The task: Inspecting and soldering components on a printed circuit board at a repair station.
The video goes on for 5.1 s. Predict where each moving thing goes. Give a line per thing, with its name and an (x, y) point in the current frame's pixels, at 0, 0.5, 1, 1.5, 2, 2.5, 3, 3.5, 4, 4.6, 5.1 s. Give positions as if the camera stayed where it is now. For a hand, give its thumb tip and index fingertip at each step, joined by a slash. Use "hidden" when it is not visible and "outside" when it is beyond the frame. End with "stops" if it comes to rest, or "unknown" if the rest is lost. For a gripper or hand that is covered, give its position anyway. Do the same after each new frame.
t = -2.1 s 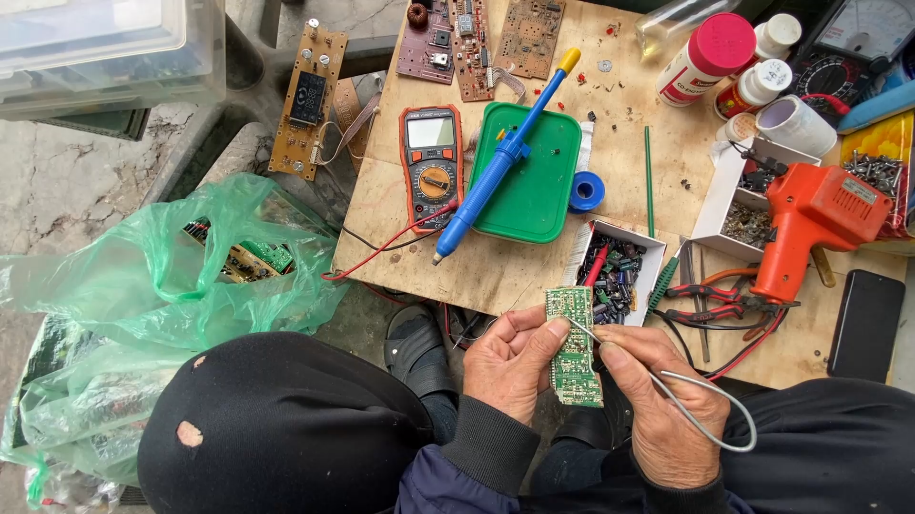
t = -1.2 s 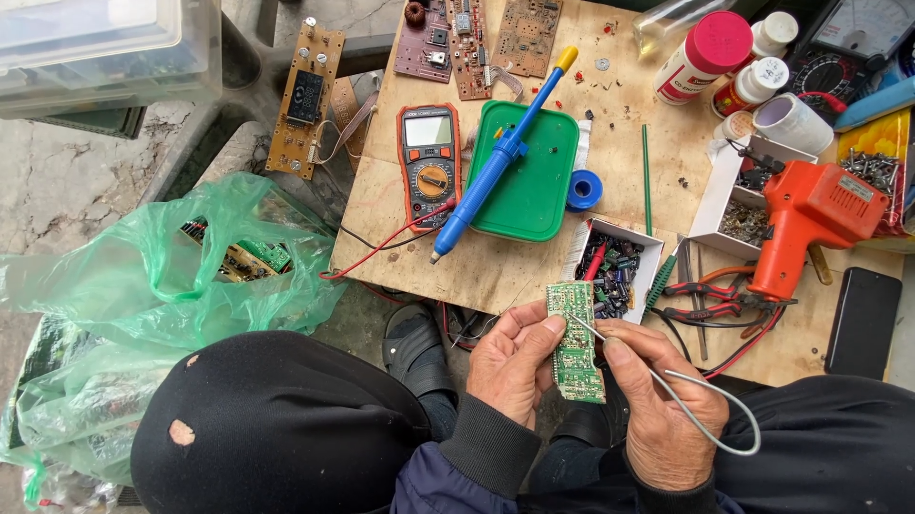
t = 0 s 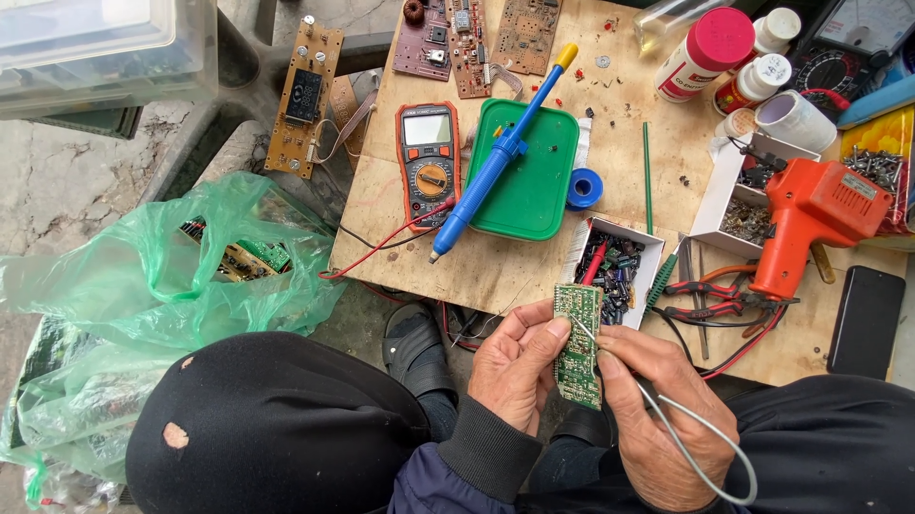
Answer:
bent gray wire: (669, 425) (661, 431) (663, 428) (678, 425) (681, 420) (680, 418) (680, 412) (683, 405) (670, 407) stops

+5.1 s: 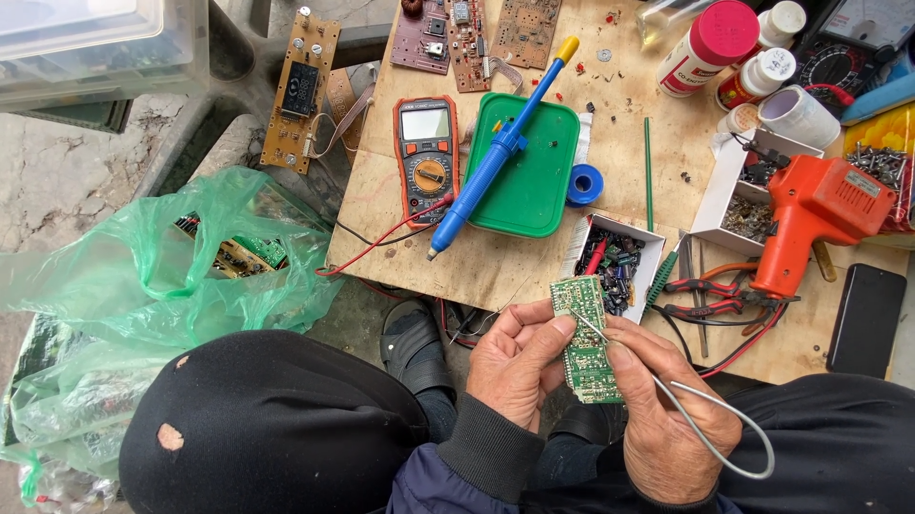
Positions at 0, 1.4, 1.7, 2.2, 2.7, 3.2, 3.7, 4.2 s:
green printed circuit board: (585, 340) (546, 322) (530, 326) (549, 326) (546, 299) (495, 285) stops
bent gray wire: (679, 405) (661, 282) (611, 270) (545, 254) stops
orange soldering gun: (815, 214) (815, 214) (815, 214) (815, 211) (894, 332) (744, 385) (708, 387) (702, 384)
left hand: (568, 322)/(557, 310) (529, 307)/(518, 296) (518, 304)/(508, 297) (546, 309)/(535, 301) (547, 307)/(524, 273) (489, 282)/(480, 268) stops
right hand: (617, 345)/(610, 334) (635, 238)/(630, 226) (627, 268)/(598, 230) (761, 219)/(771, 244) (802, 349)/(756, 345) (671, 400)/(668, 369) (641, 398)/(617, 396) (637, 398)/(622, 404)

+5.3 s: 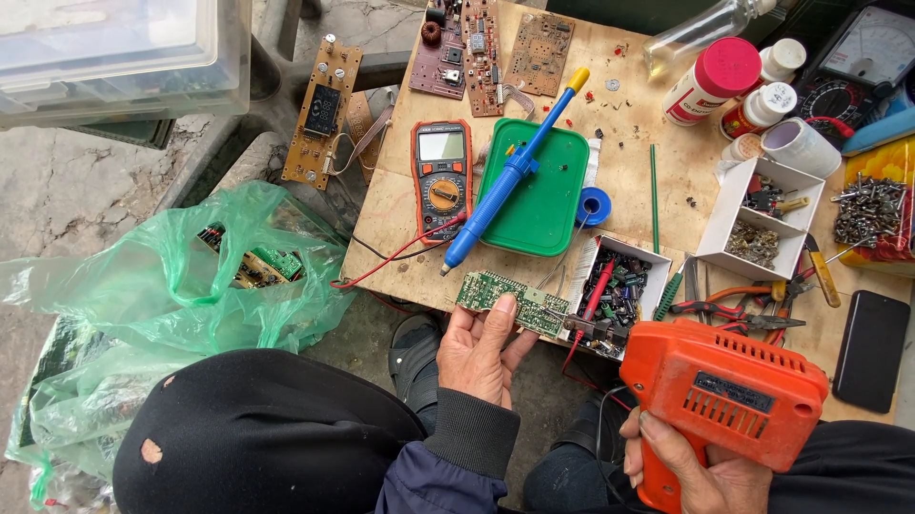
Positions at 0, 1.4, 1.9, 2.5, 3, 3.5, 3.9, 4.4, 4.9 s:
orange soldering gun: (713, 398) (714, 392) (709, 390) (703, 393) (700, 399) (708, 401) (725, 406) (734, 410) (721, 408)
right hand: (648, 411)/(635, 416) (657, 407)/(641, 406) (651, 407)/(629, 418) (647, 411)/(628, 437) (642, 412)/(625, 435) (650, 414)/(630, 419) (662, 414)/(652, 398) (668, 419)/(667, 391) (657, 419)/(648, 412)

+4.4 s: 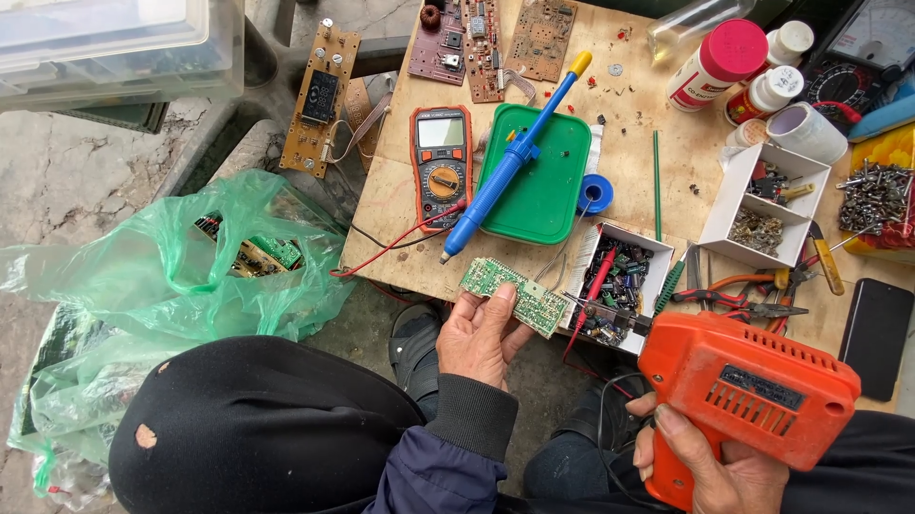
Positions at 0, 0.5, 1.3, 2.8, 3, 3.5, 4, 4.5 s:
orange soldering gun: (735, 395) (722, 394) (714, 384) (770, 386) (767, 390) (738, 395) (745, 396) (732, 391)
right hand: (669, 405)/(667, 378) (657, 406)/(649, 399) (654, 398)/(626, 410) (700, 395)/(687, 388) (700, 400)/(688, 381) (673, 409)/(655, 401) (677, 403)/(687, 371) (664, 405)/(644, 403)

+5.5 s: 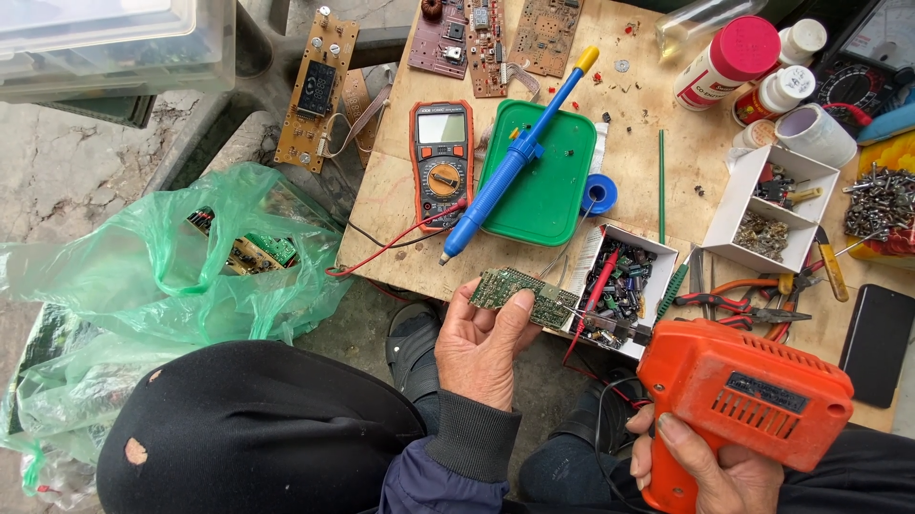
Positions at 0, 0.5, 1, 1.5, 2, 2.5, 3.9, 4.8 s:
green printed circuit board: (523, 297) (524, 297) (526, 300) (530, 302) (528, 304) (507, 295) (586, 314) (607, 335)
orange soldering gun: (732, 398) (733, 398) (734, 398) (733, 394) (729, 392) (761, 385) (808, 246) (808, 246)
left hand: (523, 300)/(495, 283) (525, 301)/(490, 282) (532, 306)/(497, 286) (537, 304)/(526, 277) (534, 306)/(524, 279) (506, 293)/(485, 263) (581, 338)/(567, 310) (605, 323)/(605, 306)
right hand: (665, 415)/(643, 418) (669, 416)/(639, 420) (668, 414)/(643, 417) (670, 410)/(653, 403) (672, 407)/(640, 423) (713, 395)/(662, 412) (667, 354)/(655, 310) (631, 322)/(602, 275)

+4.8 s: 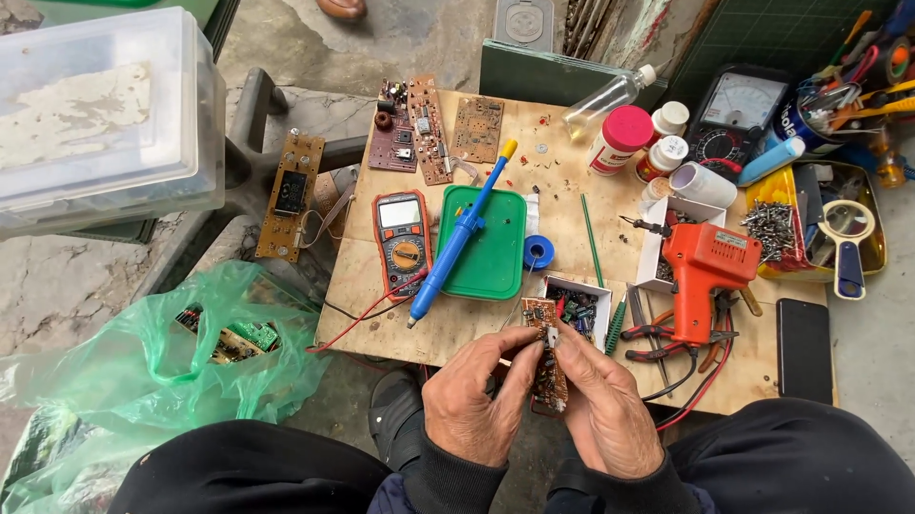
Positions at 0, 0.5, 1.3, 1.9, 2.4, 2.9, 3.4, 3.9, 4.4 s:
green printed circuit board: (545, 357) (547, 355) (551, 345) (550, 343) (549, 344) (550, 342) (561, 345) (558, 347) (560, 363)
left hand: (535, 344)/(534, 331) (540, 349)/(539, 337) (545, 351)/(544, 346) (544, 354)/(542, 348) (546, 357)/(545, 350) (546, 356)/(545, 351) (556, 366)/(550, 359) (550, 366)/(549, 355) (531, 360)/(527, 351)
right hand: (564, 345)/(541, 311) (576, 350)/(553, 325) (578, 360)/(540, 328) (571, 365)/(546, 328) (571, 370)/(556, 329) (568, 368)/(552, 329) (578, 377)/(567, 337) (574, 378)/(559, 336) (540, 376)/(553, 335)

